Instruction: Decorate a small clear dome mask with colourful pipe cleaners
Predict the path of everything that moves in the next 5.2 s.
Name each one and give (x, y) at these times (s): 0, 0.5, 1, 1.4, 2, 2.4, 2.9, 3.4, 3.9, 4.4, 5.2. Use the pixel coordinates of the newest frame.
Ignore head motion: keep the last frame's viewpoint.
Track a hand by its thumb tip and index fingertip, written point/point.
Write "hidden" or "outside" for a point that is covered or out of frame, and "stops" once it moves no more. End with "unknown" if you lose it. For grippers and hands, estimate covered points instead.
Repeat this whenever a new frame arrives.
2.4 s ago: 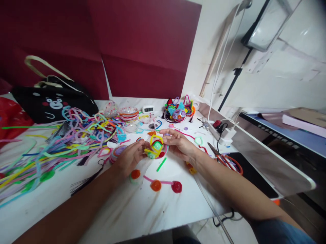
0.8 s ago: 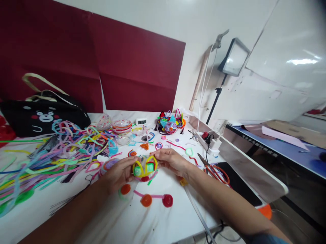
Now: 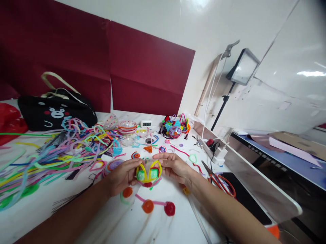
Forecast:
clear dome mask with pipe cleaner face: (148, 172) (150, 164) (148, 164) (147, 163) (148, 161) (148, 163) (149, 163) (149, 165) (151, 165) (151, 168) (157, 180)
left hand: (144, 162)/(144, 164) (142, 158)/(145, 157) (142, 157)/(145, 155) (141, 156)/(143, 155) (142, 156)/(142, 156) (143, 157)/(144, 156) (143, 157)/(145, 158) (144, 160)/(146, 158) (147, 160)/(146, 161) (145, 164)/(147, 162) (152, 169)/(153, 175)
right hand: (159, 162)/(155, 157) (160, 157)/(158, 150) (161, 156)/(159, 152) (168, 158)/(166, 156) (186, 164)/(184, 163) (190, 172)/(185, 172) (194, 171)/(188, 172) (189, 151)/(186, 153) (189, 147)/(187, 147) (201, 165)/(203, 166) (181, 154)/(179, 157)

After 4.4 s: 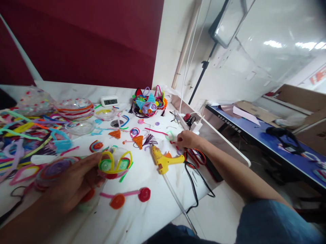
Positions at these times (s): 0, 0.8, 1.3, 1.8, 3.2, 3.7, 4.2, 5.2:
clear dome mask with pipe cleaner face: (115, 163) (121, 180) (119, 180) (122, 177) (119, 176) stops
short red pipe cleaner piece: hidden hidden hidden hidden hidden hidden (111, 109) (102, 159)
small white card: hidden hidden hidden hidden (68, 140) (54, 138) (53, 138) (77, 149)
rainbow pipe cleaner arc: (96, 146) (96, 146) (96, 146) (96, 146) (77, 151) (64, 150) (61, 149) (75, 154)
left hand: (106, 159)/(107, 157) (113, 167)/(116, 173) (115, 167)/(119, 169) (111, 169)/(121, 166) (81, 150)/(75, 154) (66, 147)/(65, 151) (65, 145)/(65, 147) (92, 158)/(95, 171)
right hand: (177, 144)/(179, 144) (155, 138)/(153, 141) (99, 143)/(97, 146) (96, 146)/(99, 143) (89, 144)/(89, 144) (109, 114)/(112, 111) (110, 112)/(112, 109) (115, 155)/(104, 160)

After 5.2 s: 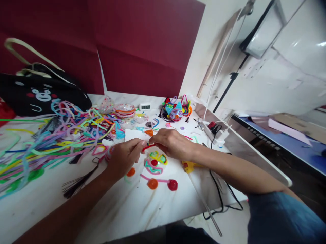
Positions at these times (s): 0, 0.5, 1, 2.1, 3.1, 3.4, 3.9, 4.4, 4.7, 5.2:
short red pipe cleaner piece: (149, 145) (152, 147) (152, 150) (150, 144) (153, 149) (154, 149) (159, 144) (167, 149) (165, 150) (165, 145)
left hand: (145, 142)/(143, 153) (150, 149)/(150, 156) (150, 152)/(151, 155) (146, 146)/(148, 149) (154, 151)/(152, 153) (153, 150)/(152, 151) (148, 150)/(150, 147) (149, 172)/(152, 150) (151, 172)/(154, 151) (154, 169)/(155, 144)
right hand: (158, 144)/(150, 146) (159, 146)/(154, 147) (156, 151)/(154, 153) (154, 149)/(155, 148) (156, 154)/(156, 151) (159, 155)/(156, 151) (164, 146)/(163, 144) (169, 152)/(171, 149) (167, 154)/(169, 150) (167, 149)/(169, 146)

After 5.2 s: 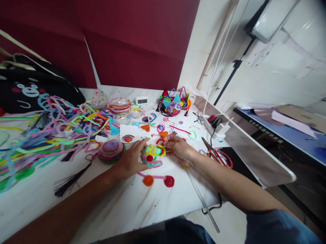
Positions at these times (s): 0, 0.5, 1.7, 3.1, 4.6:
clear dome mask with pipe cleaner face: (153, 155) (154, 149) (149, 148) (148, 149) (145, 148)
short red pipe cleaner piece: (160, 141) (160, 134) (150, 139) (149, 144) (148, 141)
left hand: (150, 166)/(151, 140) (152, 162)/(145, 133) (147, 147)/(149, 147) (147, 148)/(144, 149) (145, 146)/(142, 149)
right hand: (162, 145)/(165, 142) (160, 139)/(164, 136) (155, 140)/(154, 140) (157, 145)/(151, 144) (157, 145)/(150, 143)

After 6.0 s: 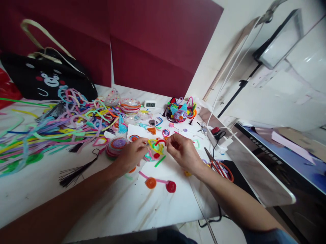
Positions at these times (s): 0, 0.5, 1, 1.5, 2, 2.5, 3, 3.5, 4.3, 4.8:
clear dome mask with pipe cleaner face: (154, 150) (151, 149) (148, 148) (145, 146) stops
short red pipe cleaner piece: (160, 141) (167, 152) (177, 143) (196, 138) (214, 134) (226, 135) (224, 136) (223, 134) (209, 134) (219, 141)
orange-handled scissors: (218, 165) (218, 165) (215, 162) (215, 160) (226, 158) (221, 162) (218, 159) (215, 156) (209, 157) (217, 167)
left hand: (151, 149)/(150, 143) (166, 154)/(165, 159) (175, 144)/(174, 147) (189, 138)/(186, 144) (205, 133)/(202, 134) (214, 138)/(211, 137) (212, 139)/(211, 139) (213, 137)/(211, 137) (200, 137)/(199, 136) (205, 143)/(206, 143)
right hand: (169, 145)/(168, 147) (169, 153)/(168, 155) (215, 162)/(212, 161) (221, 165)/(218, 160) (226, 163)/(223, 156) (222, 159)/(217, 164) (221, 156)/(218, 163) (216, 152)/(219, 161) (216, 161)/(216, 158) (211, 145)/(209, 149)

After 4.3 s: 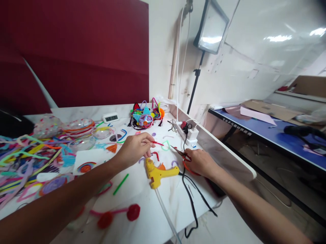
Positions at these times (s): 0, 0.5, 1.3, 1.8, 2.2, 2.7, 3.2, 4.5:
clear dome mask with pipe cleaner face: (100, 175) (100, 175) (100, 175) (100, 175) (100, 175) (100, 182) (99, 180) (110, 165)
short red pipe cleaner piece: (154, 142) (151, 154) (137, 164) (120, 177) (120, 189) hidden hidden (122, 188)
orange-handled scissors: (184, 156) (194, 163) stops
left hand: (154, 145)/(154, 144) (151, 155)/(154, 153) (137, 161)/(141, 161) (125, 172)/(129, 169) (73, 184)/(80, 180) (73, 189)/(79, 178) (67, 188)/(71, 175) (95, 169)/(96, 167)
right hand: (186, 161)/(186, 157) (158, 155)/(159, 160) (147, 161)/(144, 167) (136, 169)/(133, 170) (136, 175)/(135, 182) (98, 201)/(97, 163) (99, 196)/(90, 163) (164, 177)/(155, 166)

